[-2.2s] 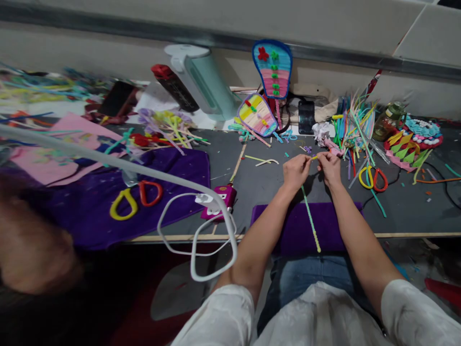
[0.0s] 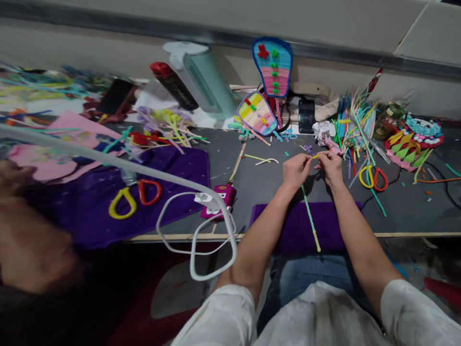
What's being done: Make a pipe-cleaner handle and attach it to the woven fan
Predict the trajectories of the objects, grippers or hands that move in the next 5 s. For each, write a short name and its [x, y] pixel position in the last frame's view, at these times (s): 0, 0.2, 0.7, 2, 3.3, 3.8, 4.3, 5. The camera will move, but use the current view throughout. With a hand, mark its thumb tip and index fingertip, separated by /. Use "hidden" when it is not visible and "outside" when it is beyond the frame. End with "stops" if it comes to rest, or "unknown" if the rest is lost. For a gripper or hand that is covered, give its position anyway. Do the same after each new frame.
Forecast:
left hand: [312, 159]/[312, 163] [309, 156]/[308, 160] [309, 161]/[306, 163] [308, 158]/[306, 154] [305, 158]/[303, 153] [307, 157]/[304, 150] [306, 155]/[300, 144] [307, 155]/[302, 147]

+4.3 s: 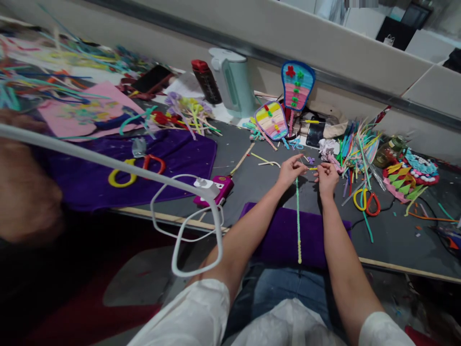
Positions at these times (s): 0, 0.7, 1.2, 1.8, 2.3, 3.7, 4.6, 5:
thin wire wrapped with yellow pipe cleaner: [313, 169] [313, 170] [313, 168] [310, 171] [307, 169] [301, 176] [302, 181] [299, 164]
left hand: [308, 168]/[305, 156] [309, 167]/[306, 160] [310, 166]/[308, 163] [308, 168]/[307, 165] [305, 163]/[304, 164] [302, 167]/[304, 162] [304, 172]/[304, 171] [296, 159]/[296, 159]
right hand: [320, 166]/[321, 165] [321, 166]/[321, 166] [319, 166]/[320, 167] [336, 161]/[332, 160] [330, 162]/[329, 163] [343, 164]/[342, 160] [344, 162]/[340, 160] [326, 165]/[326, 163]

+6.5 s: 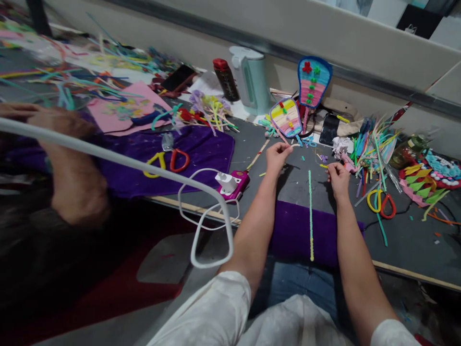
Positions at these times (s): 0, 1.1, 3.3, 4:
thin wire wrapped with yellow pipe cleaner: [323, 166] [324, 163] [314, 146] [312, 148]
pale pink pipe cleaner: [292, 146] [314, 170] hidden hidden
pale yellow pipe cleaner: [263, 174] [263, 174] hidden [313, 160]
left hand: [293, 149]/[290, 150] [320, 163]/[317, 164] [303, 145]/[306, 149] [309, 152]/[308, 153]
right hand: [329, 165]/[328, 169] [334, 163]/[332, 163] [297, 145]/[299, 147] [315, 167]/[314, 162]

